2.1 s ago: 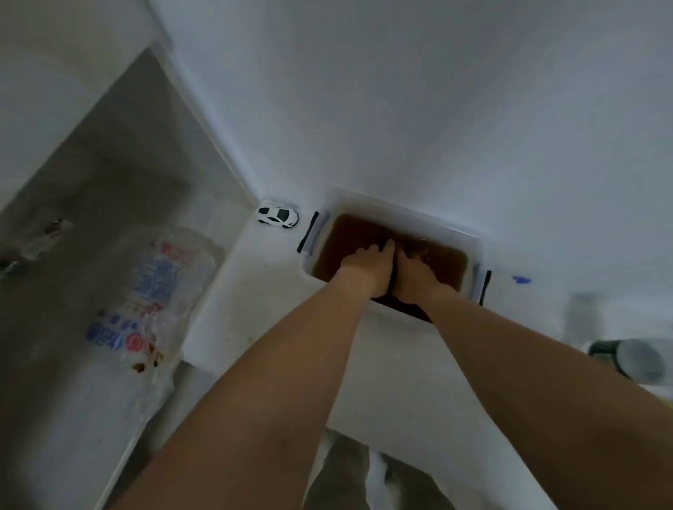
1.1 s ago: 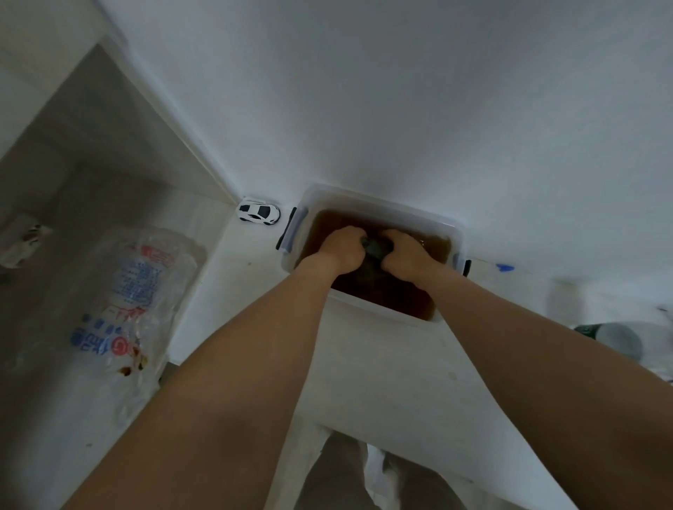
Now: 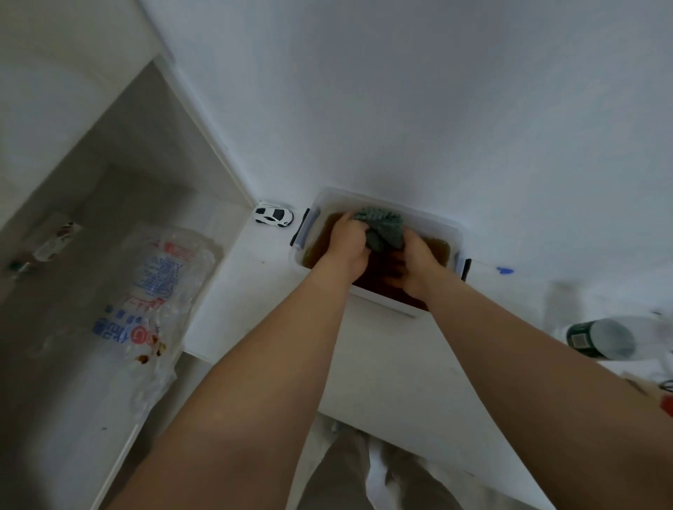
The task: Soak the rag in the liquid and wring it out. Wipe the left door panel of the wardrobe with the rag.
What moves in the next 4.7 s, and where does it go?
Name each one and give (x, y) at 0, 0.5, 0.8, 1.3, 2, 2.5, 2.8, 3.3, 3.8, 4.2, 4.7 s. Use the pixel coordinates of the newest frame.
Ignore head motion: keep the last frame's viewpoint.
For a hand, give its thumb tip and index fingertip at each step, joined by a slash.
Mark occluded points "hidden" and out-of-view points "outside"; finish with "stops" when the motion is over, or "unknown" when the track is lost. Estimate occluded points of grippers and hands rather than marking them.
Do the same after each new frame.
teal knitted rag: (381, 228) (377, 234) (376, 242) (373, 246) (374, 245) (372, 245) (352, 232) (261, 242) (113, 488) outside hidden
left hand: (369, 229)/(378, 211) (373, 252)/(376, 220) (367, 248)/(373, 208) (375, 264)/(372, 253) (363, 237)/(365, 225) (380, 262)/(381, 260) (363, 253)/(368, 230) (258, 238)/(255, 235) outside/(88, 504) outside unknown
right hand: (394, 224)/(378, 236) (385, 228)/(375, 224) (380, 212)/(370, 219) (375, 217)/(369, 234) (379, 222)/(370, 243) (376, 229)/(369, 211) (353, 214)/(356, 229) (269, 230)/(275, 246) (118, 474)/(137, 470) outside unknown

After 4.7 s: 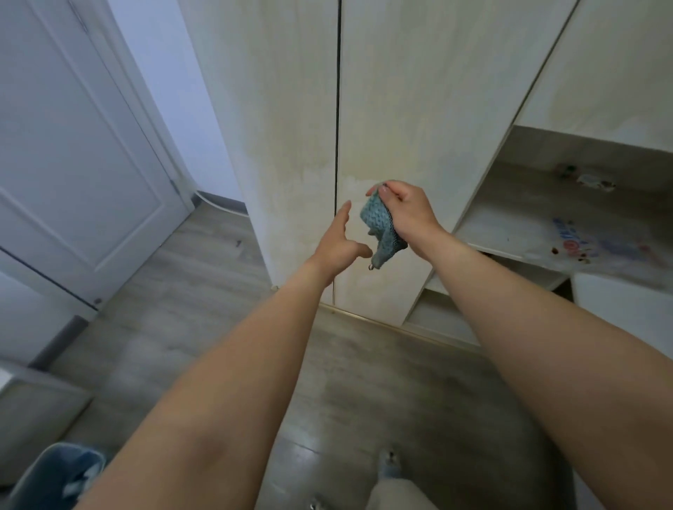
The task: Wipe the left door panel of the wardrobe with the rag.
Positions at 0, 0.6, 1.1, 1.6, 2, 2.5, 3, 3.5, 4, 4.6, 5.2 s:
teal knitted rag: (382, 226) (307, 228) (254, 187) (218, 122) (233, 65) outside outside hidden hidden hidden hidden
left hand: (371, 253)/(351, 206) (300, 215)/(302, 212) (241, 140)/(241, 150) (211, 87)/(216, 94) (205, 36)/(196, 35) outside outside unknown
right hand: (381, 188)/(368, 198) (318, 204)/(326, 192) (259, 170)/(258, 171) (218, 91)/(222, 104) (235, 47)/(254, 41) outside unknown

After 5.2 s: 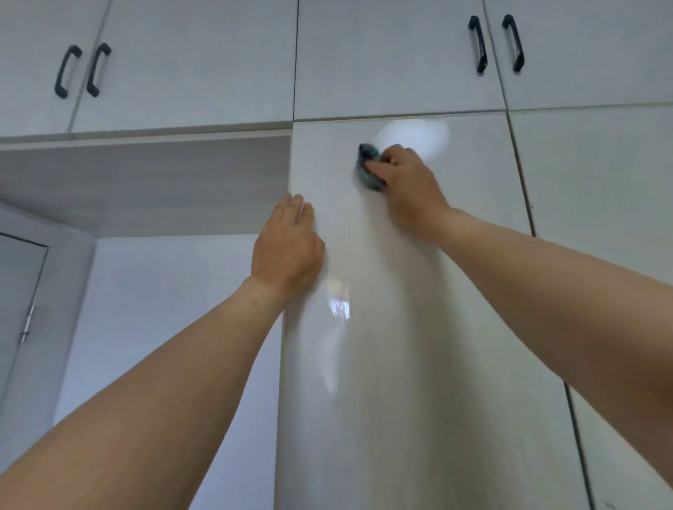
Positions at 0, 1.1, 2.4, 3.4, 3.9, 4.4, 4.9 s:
teal knitted rag: (370, 167) (500, 155) (315, 214) (447, 218) (324, 279) (335, 238) (360, 289)
left hand: (308, 230)/(302, 209) (332, 245)/(320, 221) (306, 291)/(296, 249) (336, 301)/(315, 258) (300, 348)/(294, 302) (295, 362)/(293, 317) (327, 364)/(309, 325)
right hand: (387, 183)/(377, 172) (498, 175)/(499, 165) (331, 224)/(332, 218) (441, 241)/(440, 234) (355, 292)/(334, 287) (347, 260)/(342, 252) (380, 320)/(369, 300)

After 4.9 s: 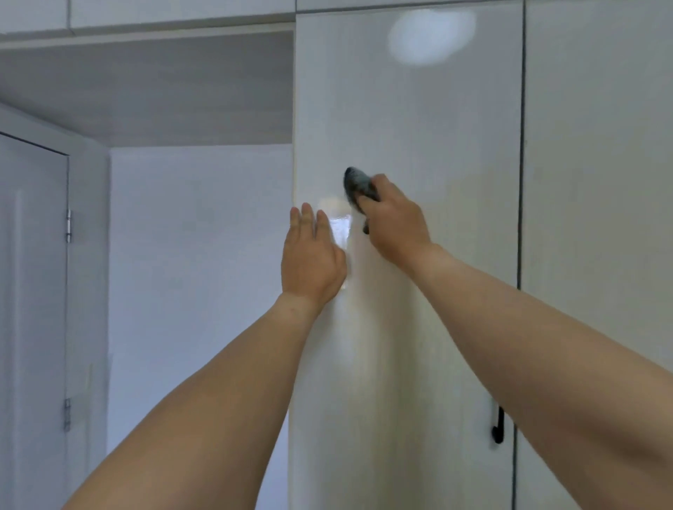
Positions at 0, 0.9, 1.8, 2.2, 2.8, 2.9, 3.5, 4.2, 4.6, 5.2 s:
teal knitted rag: (359, 188) (402, 201) (323, 250) (377, 260) (455, 242) (404, 264) (312, 240) (409, 259) (492, 273) (474, 299)
left hand: (329, 246)/(315, 218) (313, 278)/(301, 236) (310, 298)/(304, 270) (340, 298)/(311, 261) (334, 301)/(306, 263) (329, 305)/(304, 265) (286, 322)/(294, 294) (316, 330)/(307, 291) (343, 327)/(321, 287) (345, 328)/(326, 287)
right hand: (375, 215)/(366, 198) (413, 216)/(406, 205) (347, 264)/(321, 246) (399, 276)/(389, 267) (451, 263)/(451, 251) (389, 284)/(402, 277) (323, 240)/(321, 238) (397, 262)/(409, 266) (481, 274)/(484, 272) (460, 301)/(467, 304)

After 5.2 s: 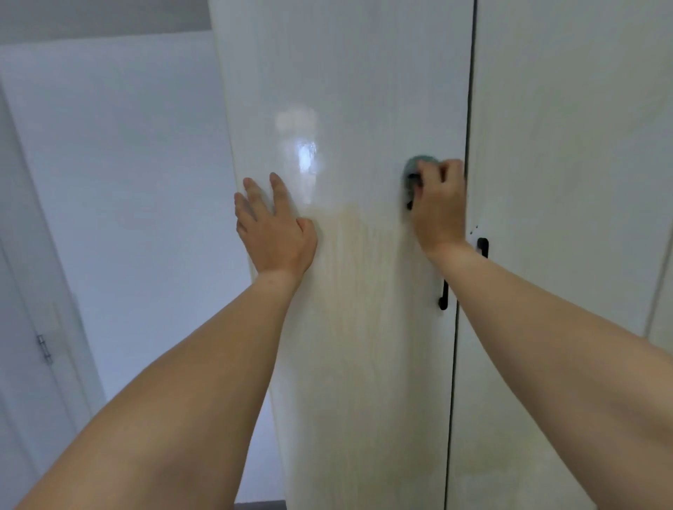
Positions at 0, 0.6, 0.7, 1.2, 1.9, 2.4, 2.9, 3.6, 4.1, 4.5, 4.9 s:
teal knitted rag: (419, 177) (249, 194) (249, 239) (316, 216) (399, 219) (397, 222) (247, 237) (328, 257) (358, 298) (389, 287) (457, 242)
left hand: (294, 222)/(270, 181) (246, 275)/(244, 245) (243, 279)/(249, 266) (271, 283)/(253, 233) (334, 264)/(275, 227) (325, 271)/(276, 225) (238, 285)/(227, 251) (285, 323)/(261, 281) (310, 317)/(277, 279) (356, 309)/(327, 261) (362, 311)/(334, 263)
right hand: (405, 180)/(412, 184) (243, 204)/(253, 194) (241, 257)/(246, 239) (320, 215)/(327, 210) (416, 229)/(409, 212) (400, 225)/(405, 217) (245, 243)/(249, 256) (326, 257)/(331, 261) (372, 302)/(368, 296) (406, 290)/(402, 285) (470, 263)/(463, 249)

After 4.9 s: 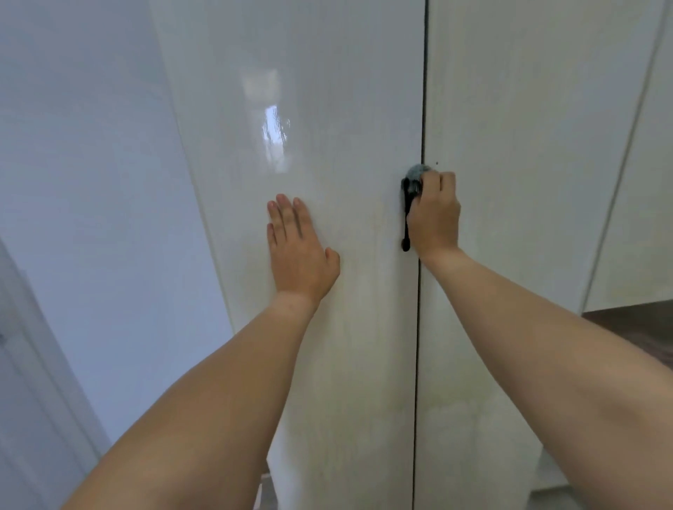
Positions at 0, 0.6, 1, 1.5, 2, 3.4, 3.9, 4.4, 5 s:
teal knitted rag: (417, 179) (357, 254) (305, 282) (240, 249) (263, 241) hidden (335, 294) (331, 317) (235, 339)
left hand: (325, 255)/(293, 207) (315, 259)/(291, 204) (245, 299)/(220, 254) (209, 313)/(206, 268) (228, 310)/(216, 275) (257, 365)/(236, 331) (267, 351)/(244, 327) (262, 366)/(244, 339) (254, 381)/(252, 353)
right hand: (431, 200)/(425, 186) (365, 257)/(364, 254) (292, 298)/(296, 278) (238, 258)/(239, 248) (269, 250)/(262, 240) unknown

